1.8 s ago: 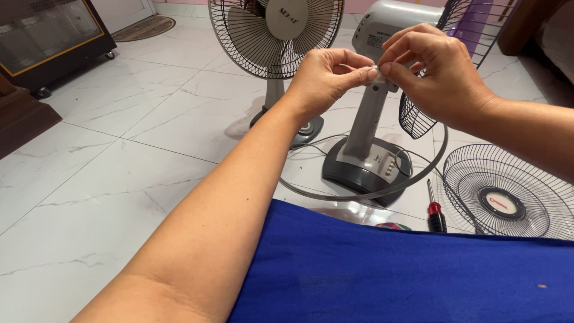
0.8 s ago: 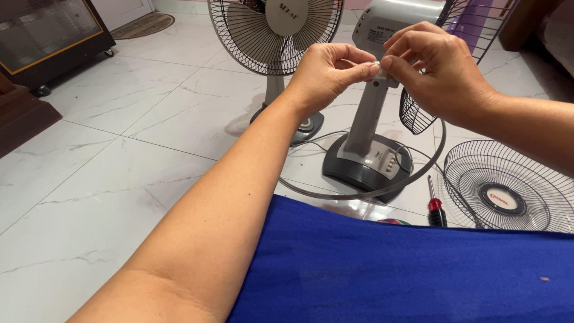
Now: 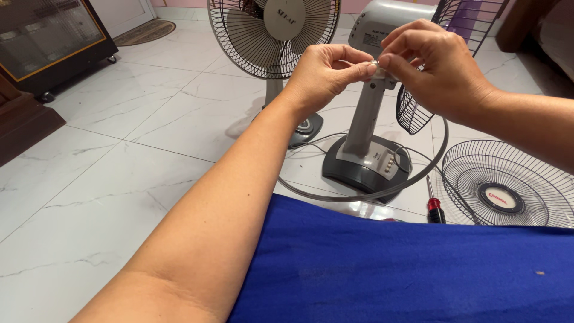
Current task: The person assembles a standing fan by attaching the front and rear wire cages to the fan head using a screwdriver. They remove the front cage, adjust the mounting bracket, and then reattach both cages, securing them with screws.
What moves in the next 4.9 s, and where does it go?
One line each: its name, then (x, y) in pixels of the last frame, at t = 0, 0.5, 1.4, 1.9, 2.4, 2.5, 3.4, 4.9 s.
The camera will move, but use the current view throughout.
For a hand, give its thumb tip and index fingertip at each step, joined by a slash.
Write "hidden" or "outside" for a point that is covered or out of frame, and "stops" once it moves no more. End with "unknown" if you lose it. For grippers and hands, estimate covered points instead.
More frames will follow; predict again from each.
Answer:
grey plastic fan rim ring: (361, 136) (363, 138) outside outside outside (545, 95) (416, 49) (415, 46)
table fan with purple blades: (392, 79) (392, 79) (400, 70) (404, 73) (383, 77) (372, 80) (399, 66) (396, 67)
left hand: (373, 69)/(370, 63) (376, 64)/(375, 59) (453, 33)/outside (405, 40)/outside (318, 41)/outside (302, 43)/outside outside (335, 23)/(340, 0)
right hand: (383, 61)/(385, 62) (387, 67)/(384, 52) outside outside outside outside outside/(502, 13) unknown

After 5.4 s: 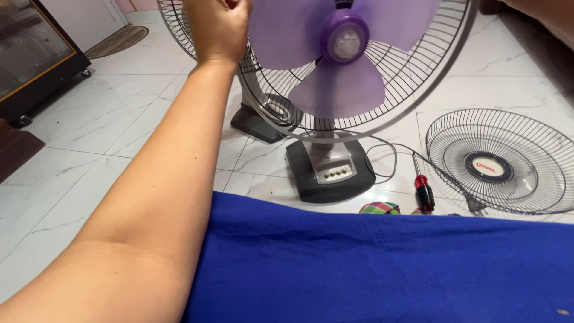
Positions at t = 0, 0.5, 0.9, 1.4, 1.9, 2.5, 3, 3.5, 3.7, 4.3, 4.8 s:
grey plastic fan rim ring: (357, 36) (360, 35) (364, 24) (350, 58) (357, 38) (357, 67) (359, 53) (351, 47) stops
left hand: outside/(236, 9) (250, 35)/(242, 15) (244, 52)/(236, 44) (256, 127)/(249, 127) (274, 136)/(272, 133) (281, 145)/(283, 143) (281, 138)/(279, 135) (273, 139)/(274, 132) (271, 138)/(273, 131) (256, 117)/(266, 127) (250, 107)/(255, 112)

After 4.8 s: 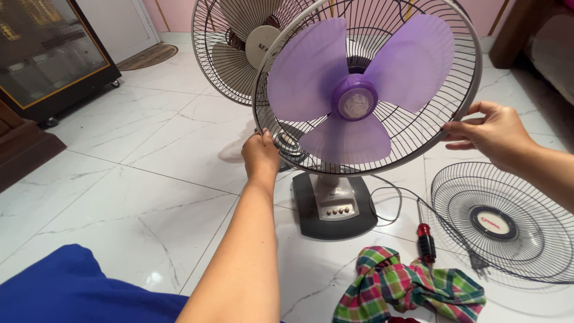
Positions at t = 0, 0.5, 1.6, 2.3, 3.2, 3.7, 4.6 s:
left hand: (267, 131)/(271, 136) (267, 130)/(271, 138) (269, 64)/(265, 63) (280, 23)/(281, 11) outside outside (315, 10)/outside
right hand: (451, 123)/(451, 118) (456, 116)/(453, 117) (471, 5)/(467, 2) outside outside outside outside

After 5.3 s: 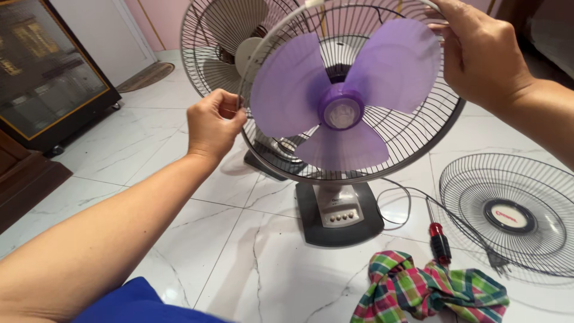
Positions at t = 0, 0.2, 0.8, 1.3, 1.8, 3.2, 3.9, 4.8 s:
left hand: (244, 109)/(240, 106) (245, 112)/(237, 116) (302, 187)/(304, 186) (302, 188)/(306, 186) (320, 192)/(320, 188) (337, 195)/(335, 192) (289, 183)/(297, 188) (266, 87)/(268, 56)
right hand: (455, 29)/outside (450, 33)/(436, 5) (413, 163)/(410, 155) (406, 163)/(399, 158) (385, 179)/(380, 178) (381, 178)/(376, 172) (414, 157)/(411, 154) (461, 39)/(450, 39)

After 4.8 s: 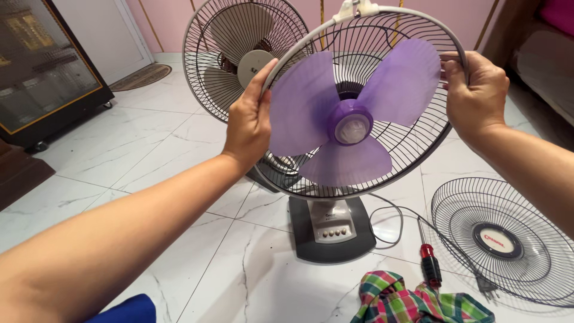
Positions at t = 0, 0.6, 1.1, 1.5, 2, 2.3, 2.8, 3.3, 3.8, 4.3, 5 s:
grey plastic fan rim ring: (357, 103) (368, 95) (360, 99) (362, 101) (364, 117) (359, 117) (359, 110) stops
table fan with purple blades: (346, 139) (352, 129) (348, 134) (348, 134) (353, 146) (350, 144) (351, 139) stops
front wire cage with red logo: (500, 240) (500, 240) (499, 245) (505, 236) (531, 224) (573, 211) (384, 141) (376, 128) (405, 149) (393, 187) (405, 178)
left hand: (268, 94)/(272, 65) (279, 71)/(280, 47) (271, 129)/(253, 115) (270, 129)/(257, 116) (293, 81)/(293, 65) (300, 63)/(302, 49) (264, 66)/(264, 54) (287, 191)/(282, 175) (315, 178)/(285, 139) (311, 212)/(277, 183) (314, 219)/(293, 187)
right hand: (450, 61)/(440, 60) (454, 61)/(447, 54) (481, 294)/(466, 290) (483, 263)/(468, 253) (572, 134)/(570, 119) (534, 73)/(561, 71) (507, 37)/(522, 79) (501, 41)/(495, 81) (489, 27)/(502, 59) (522, 107)/(482, 121) (514, 112)/(478, 123)

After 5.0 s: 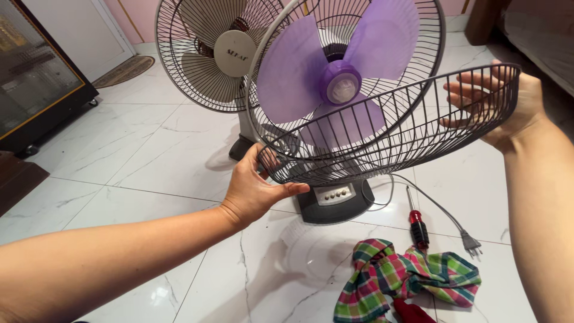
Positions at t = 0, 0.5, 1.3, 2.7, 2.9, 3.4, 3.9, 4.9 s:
front wire cage with red logo: (390, 135) (377, 123) (357, 92) (351, 89) stops
left hand: (305, 188)/(282, 158) (302, 181)/(278, 160) (287, 121)/(239, 107) (286, 109)/(244, 78) (287, 111)/(248, 85) (254, 102)/(248, 89) (252, 88)/(255, 88) (262, 94)/(256, 87)
right hand: (502, 64)/(466, 79) (478, 50)/(447, 68) (447, 41)/(426, 49) (364, 119)/(433, 105) (351, 119)/(420, 113) (340, 119)/(410, 108) (338, 123)/(392, 88) (319, 131)/(387, 82)

